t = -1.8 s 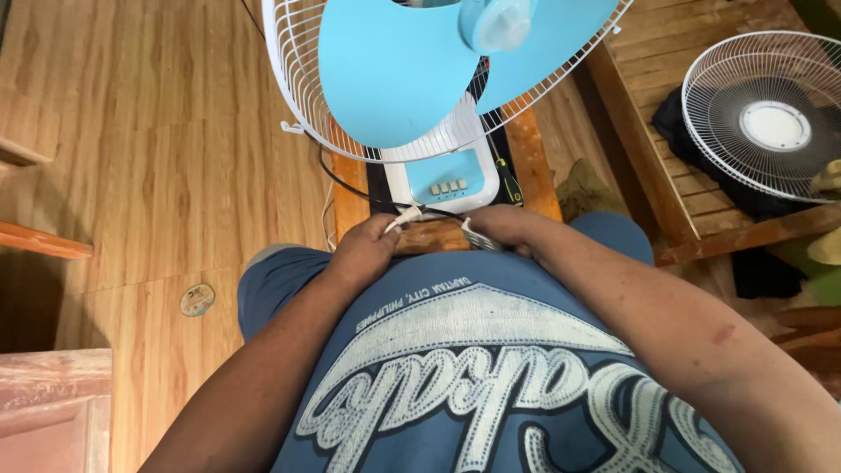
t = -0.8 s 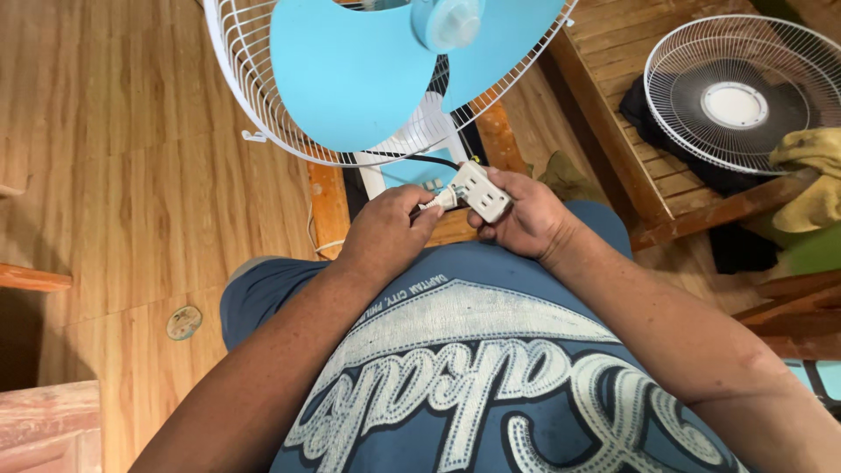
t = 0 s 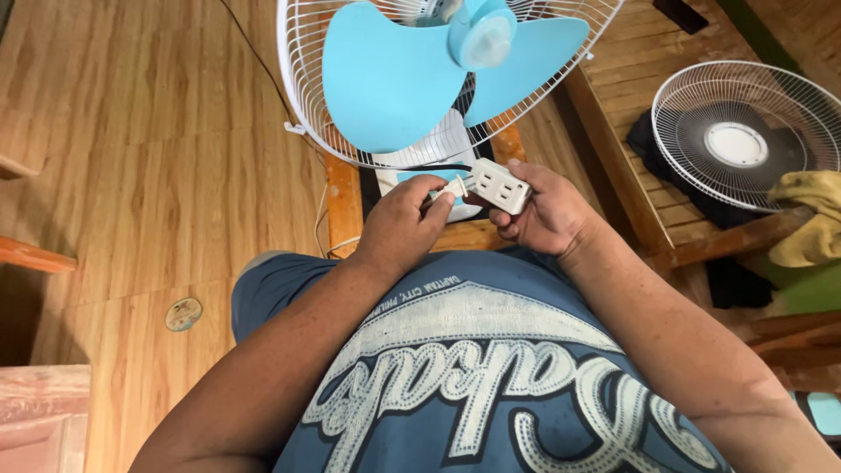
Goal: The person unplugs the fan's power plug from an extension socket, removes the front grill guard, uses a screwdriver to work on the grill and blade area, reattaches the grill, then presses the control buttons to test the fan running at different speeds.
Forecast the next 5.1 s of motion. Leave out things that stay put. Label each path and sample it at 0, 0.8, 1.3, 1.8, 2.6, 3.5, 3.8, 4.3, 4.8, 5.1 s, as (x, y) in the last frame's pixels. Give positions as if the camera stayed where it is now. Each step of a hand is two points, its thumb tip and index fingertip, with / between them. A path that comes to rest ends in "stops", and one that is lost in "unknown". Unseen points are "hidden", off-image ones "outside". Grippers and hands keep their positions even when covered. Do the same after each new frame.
white extension socket: (499, 185) (483, 206) (478, 204) (463, 215) (415, 185) stops
white fan power plug: (453, 189) (454, 211) (458, 208) (441, 216) (403, 196) stops
left hand: (449, 200)/(441, 186) (451, 222)/(436, 220) (458, 216)/(440, 216) (439, 224)/(426, 222) (400, 207)/(405, 211) (402, 207)/(406, 210) (399, 205)/(402, 208) stops
right hand: (513, 164)/(477, 176) (497, 188)/(469, 189) (488, 189)/(463, 184) (487, 193)/(460, 208) (468, 227)/(449, 188) (477, 228)/(445, 192) (473, 236)/(445, 191) stops

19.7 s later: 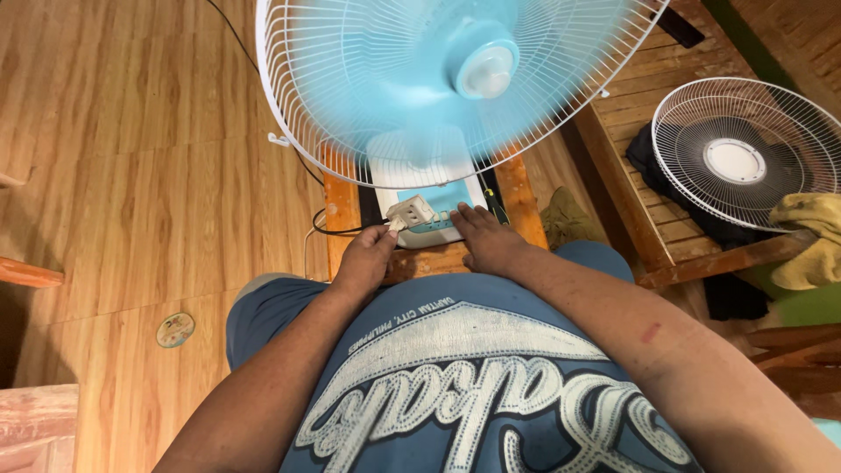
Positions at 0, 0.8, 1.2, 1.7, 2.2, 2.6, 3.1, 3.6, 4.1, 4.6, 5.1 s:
right hand: (468, 261)/(453, 211) (465, 262)/(453, 208) (466, 262)/(453, 209) (466, 263)/(452, 210) (465, 264)/(451, 211) (466, 263)/(452, 211) (466, 262)/(451, 211) (464, 263)/(450, 212) (455, 260)/(435, 218) (458, 262)/(435, 220) (463, 263)/(448, 219)

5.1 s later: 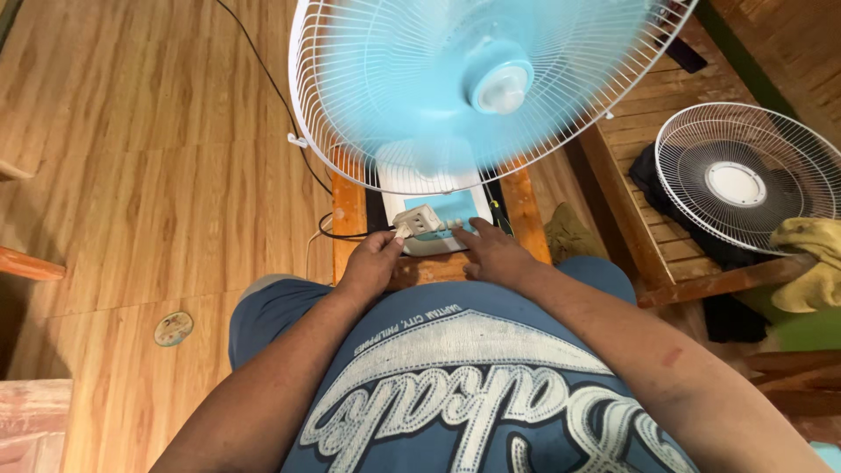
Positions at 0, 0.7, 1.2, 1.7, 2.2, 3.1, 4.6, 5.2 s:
white extension socket: (418, 221) (411, 220) (412, 223) (394, 214) (348, 191) (373, 126) hidden hidden
white fan power plug: (403, 231) (396, 230) (398, 232) (381, 224) (345, 205) hidden hidden hidden
left hand: (402, 240)/(404, 242) (395, 239)/(393, 239) (395, 241)/(395, 243) (379, 232)/(384, 233) (343, 210)/(353, 214) (371, 149)/(373, 143) (336, 260)/(341, 241) (384, 247)/(380, 221)
right hand: (469, 272)/(455, 229) (461, 263)/(452, 234) (462, 265)/(454, 237) (461, 266)/(453, 236) (468, 271)/(459, 238) (476, 274)/(466, 258) (565, 230)/(570, 221) (514, 268)/(512, 242)

